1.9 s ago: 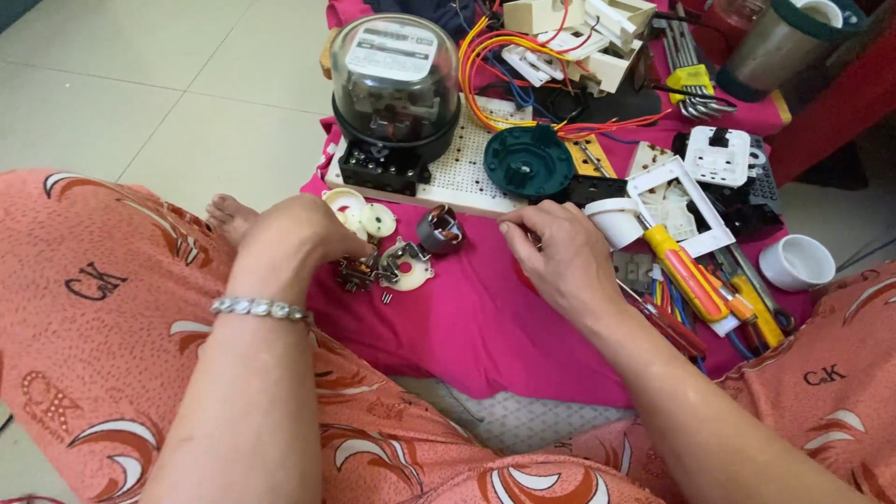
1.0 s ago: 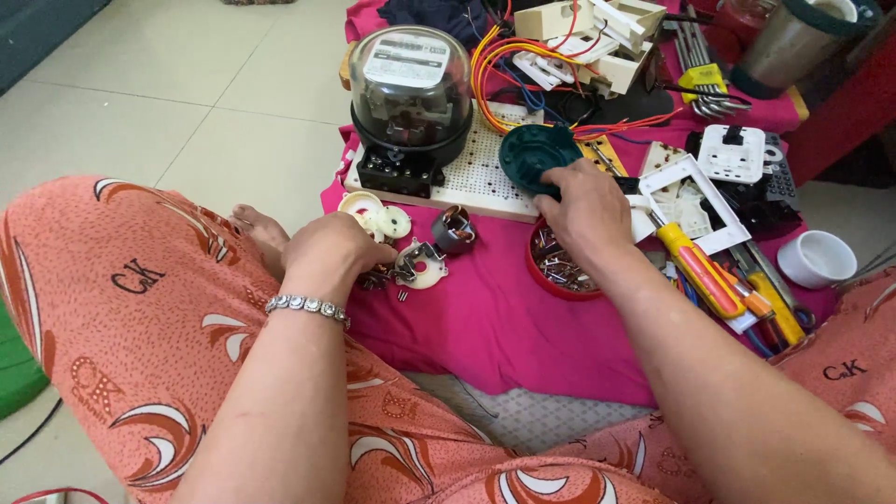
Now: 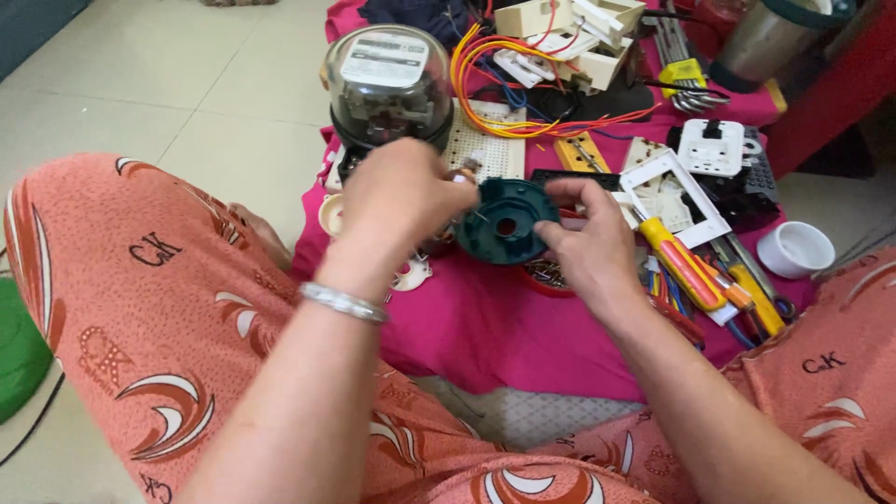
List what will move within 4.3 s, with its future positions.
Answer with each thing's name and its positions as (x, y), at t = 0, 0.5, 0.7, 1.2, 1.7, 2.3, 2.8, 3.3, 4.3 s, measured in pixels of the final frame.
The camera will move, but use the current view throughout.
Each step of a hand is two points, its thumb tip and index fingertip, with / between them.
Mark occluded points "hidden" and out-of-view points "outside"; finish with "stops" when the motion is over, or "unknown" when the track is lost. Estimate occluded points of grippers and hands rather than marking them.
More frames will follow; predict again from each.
dark green round plastic cover: (505, 223) (520, 242) (508, 233) (507, 231) (497, 239) (501, 251) (494, 240) (494, 239) (506, 229)
copper-wound motor rotor: (463, 174) (554, 203) (536, 219) stops
cream plastic gear disc: (376, 227) (376, 227) (376, 227) (376, 227) (389, 234) (501, 206) (535, 191) stops
cream plastic gear housing cup: (332, 214) (332, 214) (332, 214) (332, 214) (332, 214) (332, 214) (338, 215) (351, 196) (454, 210)
left hand: (469, 193)/(440, 203) (519, 207)/(501, 206) (487, 181)/(473, 169) (382, 206)/(386, 198) (380, 228)/(369, 231) (495, 213)/(488, 196) (319, 205)/(319, 203) (325, 190)/(322, 183) (439, 203)/(434, 198)
right hand: (540, 229)/(549, 189) (536, 230)/(548, 198) (539, 230)/(548, 198) (541, 227)/(550, 198) (531, 235)/(539, 205) (525, 236)/(531, 203) (527, 234)/(532, 201) (529, 232)/(535, 202) (541, 229)/(551, 202)

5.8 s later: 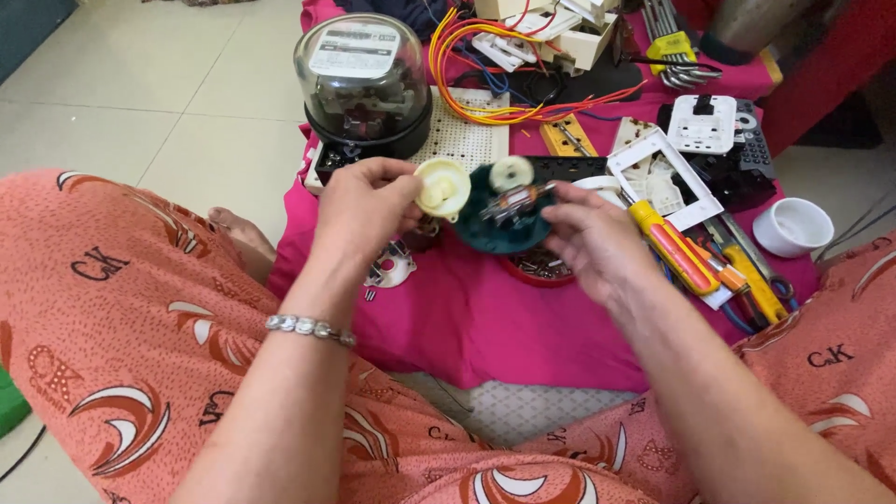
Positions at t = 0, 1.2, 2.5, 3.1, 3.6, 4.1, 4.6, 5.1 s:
dark green round plastic cover: (504, 211) (507, 198) (503, 201) (500, 222) (516, 200) (523, 197) (522, 194) (514, 197)
cream plastic gear disc: (511, 174) (511, 174) (511, 174) (498, 176) (449, 194) (472, 281) stops
cream plastic gear housing cup: (440, 188) (464, 282) stops
small flat cream ring: (347, 245) (347, 245) (368, 227) hidden hidden hidden hidden hidden
small metal motor bracket: (388, 259) (388, 259) (388, 259) (388, 259) (388, 259) (388, 259) (383, 236) (379, 217)
left hand: (413, 186)/(414, 175) (324, 246)/(315, 235) (362, 233)/(358, 221) (482, 179)/(475, 155) (444, 201)/(434, 186) (466, 284)/(452, 253) (412, 216)/(395, 220) (373, 236)/(370, 229)
right hand: (540, 212)/(554, 182) (549, 199)/(564, 171) (543, 201)/(558, 172) (531, 207)/(540, 177) (558, 195)/(570, 168) (565, 197)/(580, 170) (561, 193)/(576, 165) (556, 194)/(569, 166)

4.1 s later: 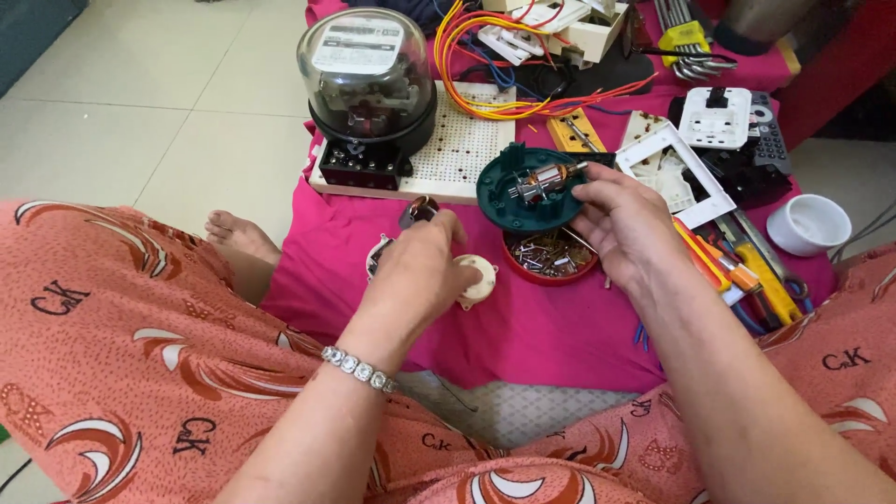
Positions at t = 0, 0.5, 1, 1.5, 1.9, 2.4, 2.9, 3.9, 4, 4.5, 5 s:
dark green round plastic cover: (529, 190) (527, 187) (520, 190) (498, 224) (505, 200) (513, 195) (506, 202) (530, 181) (530, 180) (510, 194) (511, 213)
small metal motor bracket: (378, 256) (380, 235) (382, 213) (498, 169) (511, 165) stops
cream round cover plate with center hole: (381, 260) (381, 260) (381, 260) (381, 260) (381, 260) (388, 258) (348, 199) (417, 270) (415, 285) (424, 304) (424, 304)
gray cylindrical motor stator: (419, 214) (419, 214) (419, 214) (419, 214) (419, 214) (419, 214) (419, 214) (419, 214) (419, 214) (420, 210) (455, 182)
left hand: (471, 280)/(458, 248) (415, 211)/(399, 216) (377, 232)/(374, 226) (492, 167)/(496, 154) (393, 203)/(384, 192) (393, 268)/(375, 245) (355, 193)/(341, 190) (401, 254)/(409, 251) (398, 262)/(408, 260) (435, 234)/(414, 199) (480, 202)/(507, 140)
right hand: (572, 190)/(587, 162) (568, 186)/(583, 157) (563, 187)/(576, 158) (535, 205)/(540, 174) (546, 194)/(556, 165) (555, 193)/(569, 164) (546, 199)/(559, 169) (568, 182)/(587, 157) (567, 183)/(589, 158) (552, 196)/(569, 166) (540, 206)/(554, 174)

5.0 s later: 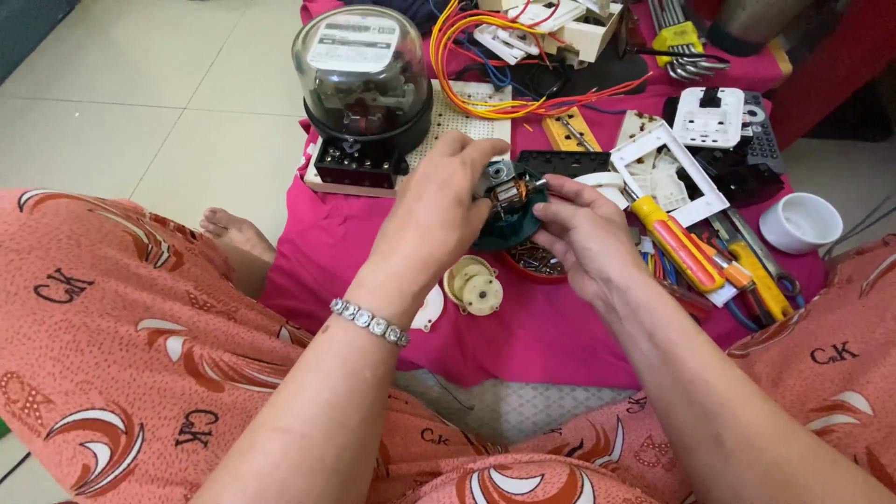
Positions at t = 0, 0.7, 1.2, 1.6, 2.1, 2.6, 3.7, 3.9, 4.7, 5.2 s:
dark green round plastic cover: (508, 217) (521, 199) (621, 134) (630, 107) (606, 100) stops
gray cylindrical motor stator: (449, 189) (491, 156) (596, 71) stops
left hand: (478, 206)/(505, 145) (503, 150)/(476, 104) (481, 168)/(441, 113) (477, 171)/(441, 113) (477, 156)/(452, 108) (472, 160)/(457, 116) (367, 270)/(363, 265) (365, 294)/(356, 286) (374, 290)/(364, 276) (403, 282)/(411, 276)
right hand: (537, 210)/(550, 179) (555, 192)/(567, 162) (673, 153)/(691, 126) (669, 123)/(697, 101) (637, 118)/(658, 101) (636, 115)/(664, 103) (487, 257)/(480, 247) (475, 269)/(464, 261) (498, 268)/(471, 252) (470, 311)/(462, 253)

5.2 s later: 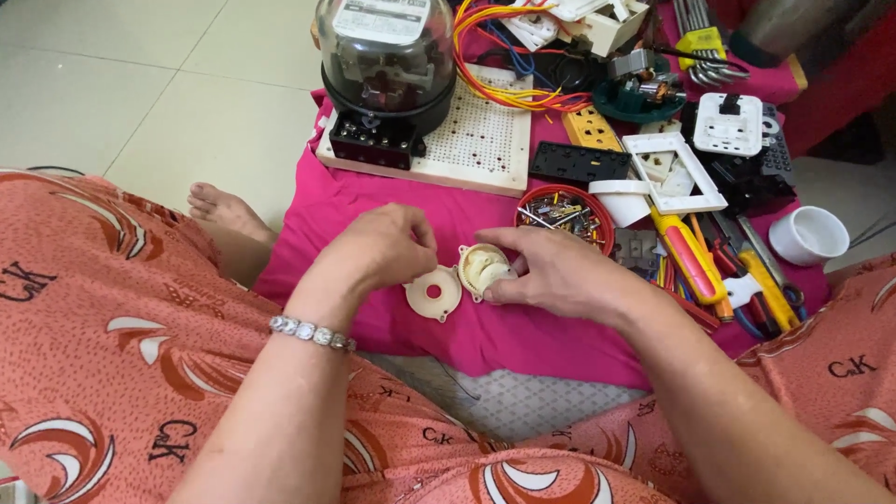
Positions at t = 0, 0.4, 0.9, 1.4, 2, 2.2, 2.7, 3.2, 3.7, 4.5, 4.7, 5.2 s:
cream plastic gear disc: (500, 281) (488, 292) (483, 294) (677, 155) (666, 160) stops
cream plastic gear housing cup: (483, 269) (484, 274) (481, 278) (677, 154) (665, 162) stops
cream round cover plate with center hole: (433, 291) (433, 291) (433, 291) (433, 291) (433, 291) (433, 291) (451, 295) (502, 264) (526, 248) (703, 195) stops
left hand: (424, 263)/(429, 258) (435, 268)/(435, 263) (437, 248)/(437, 242) (452, 225)/(454, 226) (454, 209)/(458, 210) (454, 208)/(459, 204) (452, 208)/(458, 205) (504, 237)/(521, 235) (517, 180)/(541, 171) (512, 183)/(527, 172) (507, 184)/(523, 173) (473, 190)/(482, 179)
right hand: (492, 297)/(484, 238) (475, 300)/(481, 250) (471, 309)/(478, 260) (678, 136)/(691, 145) (671, 133)/(701, 116) (531, 238)/(523, 231) (467, 283)/(478, 274) (527, 249)/(526, 243) (552, 237)/(548, 225) (739, 195)/(735, 192) (735, 191)/(730, 189) (640, 218)/(640, 216)

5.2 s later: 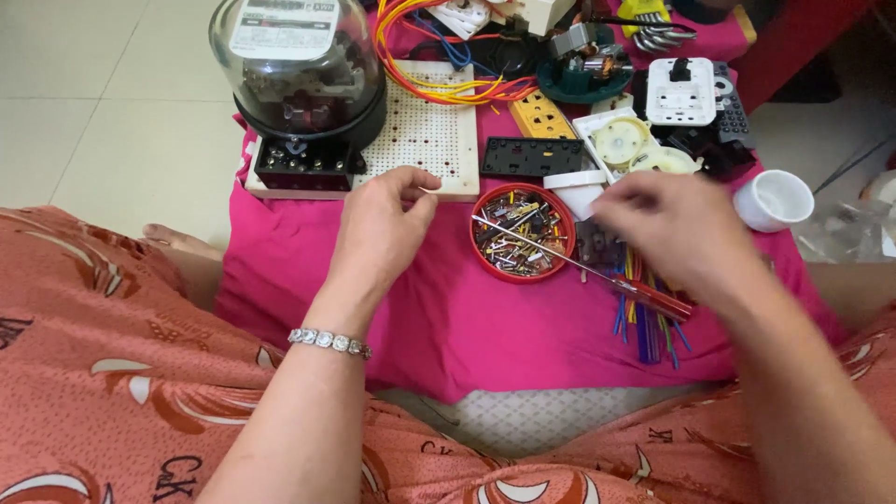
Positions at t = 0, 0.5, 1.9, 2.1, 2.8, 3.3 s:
red bowl of screws: (522, 232) (518, 233) (519, 232) (543, 216) (675, 117) (668, 116)
long screwdriver with red handle: (620, 284) (547, 259) (618, 248) (634, 237) (746, 201) (759, 204)
black rectangular socket plate: (532, 157) (532, 157) (532, 157) (532, 157) (542, 169) (557, 139)
left hand: (425, 204)/(433, 190) (475, 219)/(467, 223) (463, 229)/(471, 217) (489, 200)/(489, 199) (515, 188)/(531, 144) (534, 169)/(553, 107)
right hand: (602, 213)/(603, 208) (565, 273)/(554, 265) (560, 219)/(563, 231) (591, 206)/(593, 216) (722, 118)/(712, 158) (725, 102)/(724, 143)

